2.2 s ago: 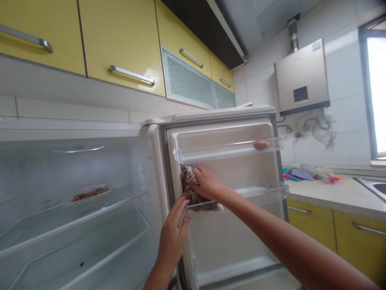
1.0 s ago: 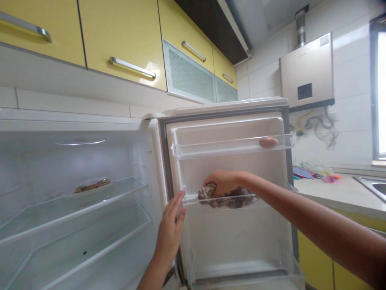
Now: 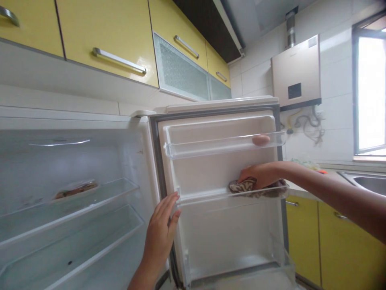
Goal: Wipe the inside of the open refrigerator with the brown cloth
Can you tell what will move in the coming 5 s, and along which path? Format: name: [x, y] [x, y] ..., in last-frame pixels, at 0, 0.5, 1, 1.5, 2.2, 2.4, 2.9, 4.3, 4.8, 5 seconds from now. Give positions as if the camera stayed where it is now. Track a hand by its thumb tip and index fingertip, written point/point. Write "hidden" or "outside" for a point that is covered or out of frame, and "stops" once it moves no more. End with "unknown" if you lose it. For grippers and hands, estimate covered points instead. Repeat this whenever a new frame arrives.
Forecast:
brown patterned cloth: [253, 188] [217, 192] [206, 195] [260, 181] [241, 197] [236, 202] [230, 201] hidden [187, 233] [194, 229]
left hand: [179, 212]/[179, 197] [179, 211]/[180, 196] [179, 210]/[179, 196] [180, 210]/[179, 195] [180, 209]/[181, 196] [179, 209]/[181, 197] [175, 214]/[180, 196] [176, 208]/[184, 195] [171, 198]/[182, 196] [177, 202]/[182, 197]
right hand: [256, 189]/[240, 182] [220, 193]/[217, 187] [202, 198]/[196, 193] [273, 178]/[255, 175] unknown

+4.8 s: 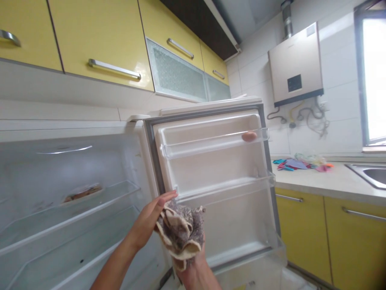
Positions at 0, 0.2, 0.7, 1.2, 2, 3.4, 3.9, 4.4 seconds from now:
brown patterned cloth: [181, 231] [188, 227] [268, 197] [223, 205] hidden [265, 202] [265, 162] hidden
left hand: [165, 198]/[177, 196] [171, 202]/[178, 197] [176, 208]/[178, 197] [177, 209]/[179, 196] [175, 209]/[179, 194] [177, 207]/[178, 194] [176, 208]/[177, 195] [176, 201]/[176, 191]
right hand: [196, 208]/[173, 211] [198, 205]/[181, 205] [270, 189]/[271, 189] [208, 224]/[213, 204] unknown

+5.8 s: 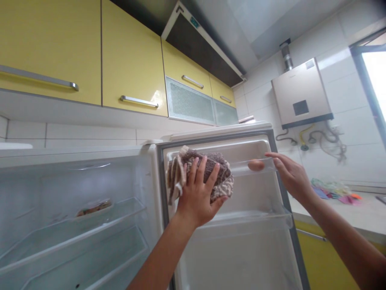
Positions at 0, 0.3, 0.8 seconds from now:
brown patterned cloth: [200, 175] [208, 181] [186, 181]
left hand: [223, 195]/[216, 166] [211, 177]/[207, 156] [179, 173]/[179, 159]

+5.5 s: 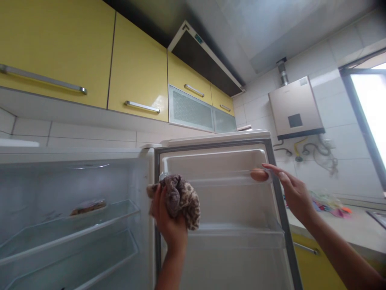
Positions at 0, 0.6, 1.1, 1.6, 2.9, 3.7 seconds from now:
brown patterned cloth: [177, 200] [189, 167] [199, 166] [236, 164] [195, 167] [245, 162]
left hand: [179, 204]/[170, 185] [177, 164]/[186, 160] [199, 168]/[194, 165] [234, 165]/[228, 162] [194, 166]/[190, 163] [235, 162]/[231, 159]
right hand: [280, 172]/[265, 167] [277, 173]/[265, 167] [275, 173]/[264, 167] [275, 173]/[264, 166] [271, 172]/[262, 165] [274, 173]/[264, 165]

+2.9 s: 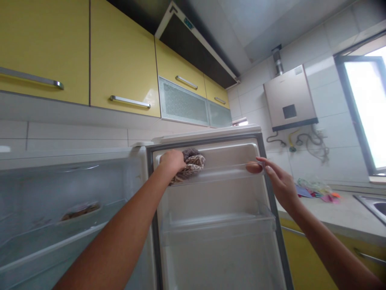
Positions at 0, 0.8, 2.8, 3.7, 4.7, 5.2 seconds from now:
brown patterned cloth: [189, 164] [240, 157] outside outside outside outside
left hand: [188, 163]/[184, 161] [230, 158]/[225, 155] outside outside outside outside
right hand: [266, 167]/[257, 159] [269, 168]/[259, 159] outside outside outside outside

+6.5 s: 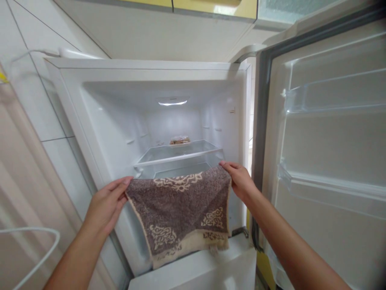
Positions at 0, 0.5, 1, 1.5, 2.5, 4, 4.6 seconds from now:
brown patterned cloth: [181, 213] [182, 218] [179, 213] [184, 223] [177, 236] [191, 226] [194, 238]
left hand: [132, 181]/[131, 179] [132, 190]/[129, 178] [128, 196]/[128, 191] [156, 180]/[149, 182] [176, 183]/[172, 182] [169, 179]/[167, 177] unknown
right hand: [220, 162]/[219, 164] [223, 163]/[223, 158] [225, 163]/[221, 161] [211, 169]/[211, 171] [201, 212]/[198, 205] [202, 172]/[200, 168] [222, 262]/[212, 260]

